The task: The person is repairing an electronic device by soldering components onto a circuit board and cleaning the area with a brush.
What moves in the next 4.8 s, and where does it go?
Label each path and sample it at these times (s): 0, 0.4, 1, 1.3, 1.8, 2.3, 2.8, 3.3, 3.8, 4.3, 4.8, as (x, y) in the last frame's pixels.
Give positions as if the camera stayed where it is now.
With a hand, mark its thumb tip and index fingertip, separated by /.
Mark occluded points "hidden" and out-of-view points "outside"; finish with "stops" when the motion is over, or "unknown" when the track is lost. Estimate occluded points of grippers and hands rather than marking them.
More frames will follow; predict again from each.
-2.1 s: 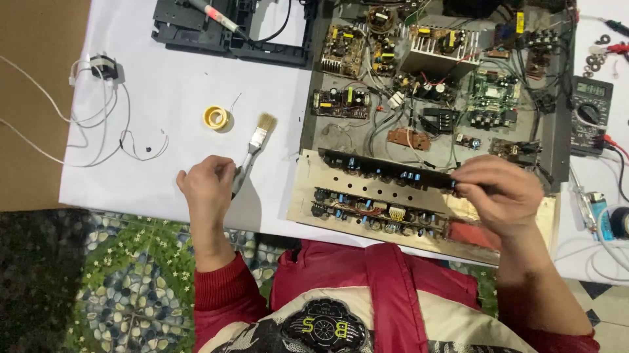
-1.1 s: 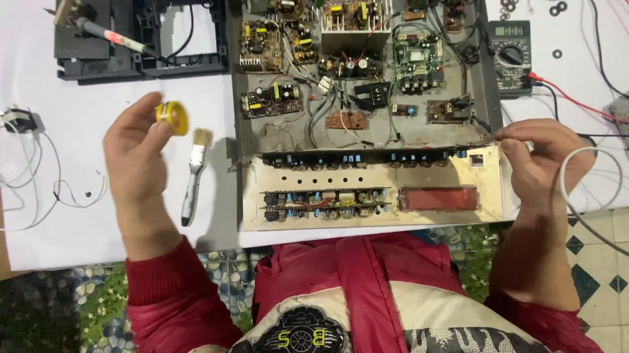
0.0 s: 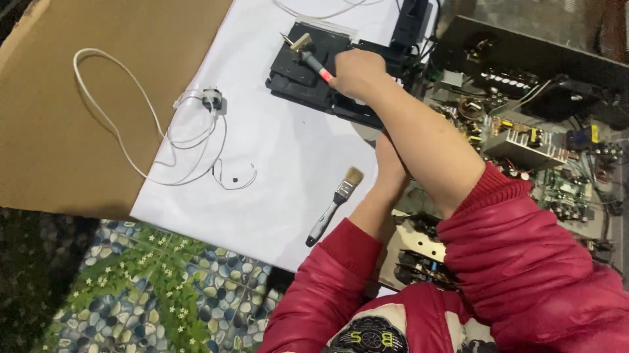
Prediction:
yellow solder wire spool: hidden hidden hidden hidden hidden hidden (462, 135) (462, 153) (436, 144) hidden hidden
grey and white soldering iron with red light: (325, 76) (334, 77) (466, 33) (483, 80) (538, 95) (574, 114) outside outside outside outside (619, 164)
left hand: (418, 134)/(422, 127) (416, 127)/(421, 123) (408, 115)/(414, 113) (433, 104)/(442, 93) (518, 114)/(500, 112) (546, 135)/(544, 134) (465, 144)/(475, 123) (455, 152)/(471, 152) (447, 147)/(448, 145) (455, 137)/(448, 146) (430, 146)/(438, 156)
right hand: (332, 79)/(349, 84) (347, 85)/(354, 91) (476, 66)/(469, 37) (516, 81)/(510, 85) (574, 51)/(567, 37) (539, 112)/(536, 121) outside/(613, 138) (567, 182)/(598, 165) (604, 154)/(605, 159) (563, 171)/(594, 151) (553, 171)/(574, 164)

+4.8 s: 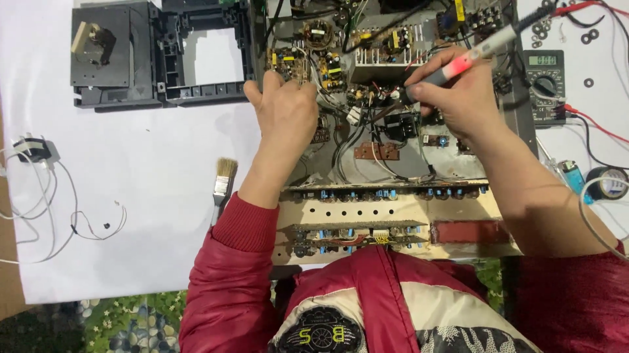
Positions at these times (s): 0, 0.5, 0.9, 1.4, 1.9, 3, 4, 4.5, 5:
grey and white soldering iron with red light: (458, 66) (460, 74) (464, 53) (484, 53) (466, 69) (459, 79) (456, 84) stops
left hand: (294, 104)/(304, 114) (291, 100)/(303, 105) (312, 109)/(317, 118) (349, 99)/(344, 111) (353, 104)/(359, 100) (358, 103)/(352, 111) stops
right hand: (411, 90)/(425, 76) (413, 92)/(427, 75) (418, 72)/(433, 62) (437, 68)/(450, 63) (425, 73)/(437, 73) (414, 81)/(429, 80) (414, 84)/(426, 84) stops

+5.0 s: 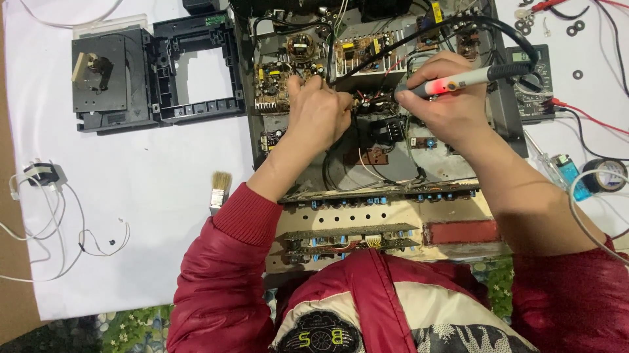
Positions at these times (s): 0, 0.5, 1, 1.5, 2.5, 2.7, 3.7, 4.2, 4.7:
grey and white soldering iron with red light: (438, 86) (461, 71) (522, 76) (514, 95) (512, 133) (515, 132) (516, 129) (514, 128) (519, 128)
left hand: (344, 108)/(340, 118) (365, 113)/(361, 122) (394, 114)/(390, 125) (390, 121)/(382, 129) (394, 126)/(389, 135) (390, 123)/(384, 141) (385, 126)/(387, 140) (388, 124)/(388, 138) (387, 126)/(386, 143)
right hand: (398, 89)/(409, 90) (428, 74)/(432, 78) (473, 94)/(488, 89) (471, 93)/(482, 99) (470, 121)/(477, 128) (471, 119)/(479, 131) (473, 118)/(480, 124) (470, 116)/(479, 128) (475, 115)/(483, 124)

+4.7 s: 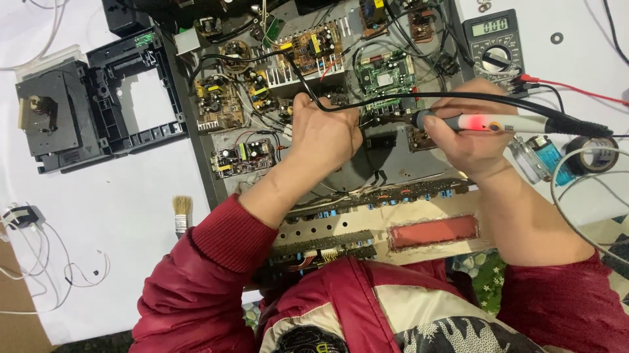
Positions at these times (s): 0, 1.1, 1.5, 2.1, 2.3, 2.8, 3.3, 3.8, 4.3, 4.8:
grey and white soldering iron with red light: (474, 123) (475, 119) (476, 121) (470, 121) (470, 122) (475, 122) (475, 122) (475, 122) (485, 115) (476, 115)
left hand: (343, 128)/(343, 146) (341, 129)/(342, 138) (343, 129)/(344, 137) (345, 125)/(342, 137) (344, 126)/(342, 140) (341, 127)/(344, 139) (339, 127)/(344, 142) (343, 128)/(347, 141) (351, 125)/(350, 133) (346, 124)/(344, 134)

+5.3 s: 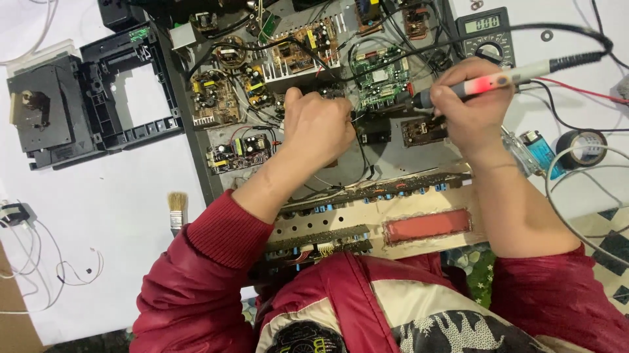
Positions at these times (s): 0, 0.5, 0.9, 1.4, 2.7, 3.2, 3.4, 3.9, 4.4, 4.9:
grey and white soldering iron with red light: (479, 85) (482, 80) (485, 79) (483, 80) (480, 82) (478, 80) (475, 77) (481, 75) (483, 72) (480, 70)

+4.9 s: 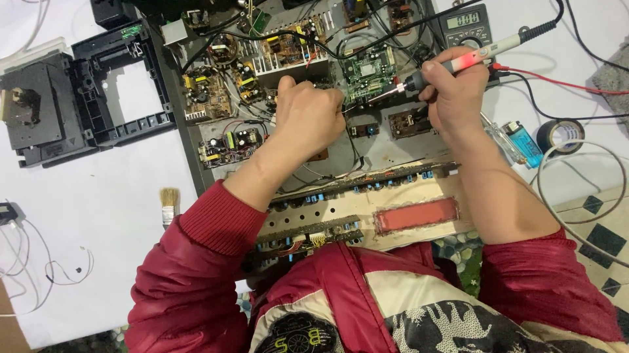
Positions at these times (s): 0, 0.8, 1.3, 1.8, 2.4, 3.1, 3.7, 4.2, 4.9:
grey and white soldering iron with red light: (464, 61) (465, 63) (471, 65) (472, 64) (482, 66) (474, 71) stops
left hand: (322, 113)/(327, 122) (322, 110)/(328, 118) (321, 111)/(330, 117) (322, 111)/(327, 117) (343, 101)/(334, 121) (337, 105)/(337, 120) (336, 106)/(336, 119) (333, 107)/(337, 120) (334, 100)/(338, 113)
right hand: (425, 64)/(433, 65) (426, 65)/(433, 67) (429, 66)/(440, 65) (431, 66)/(442, 65) (438, 66)/(451, 68) (432, 68)/(443, 71) stops

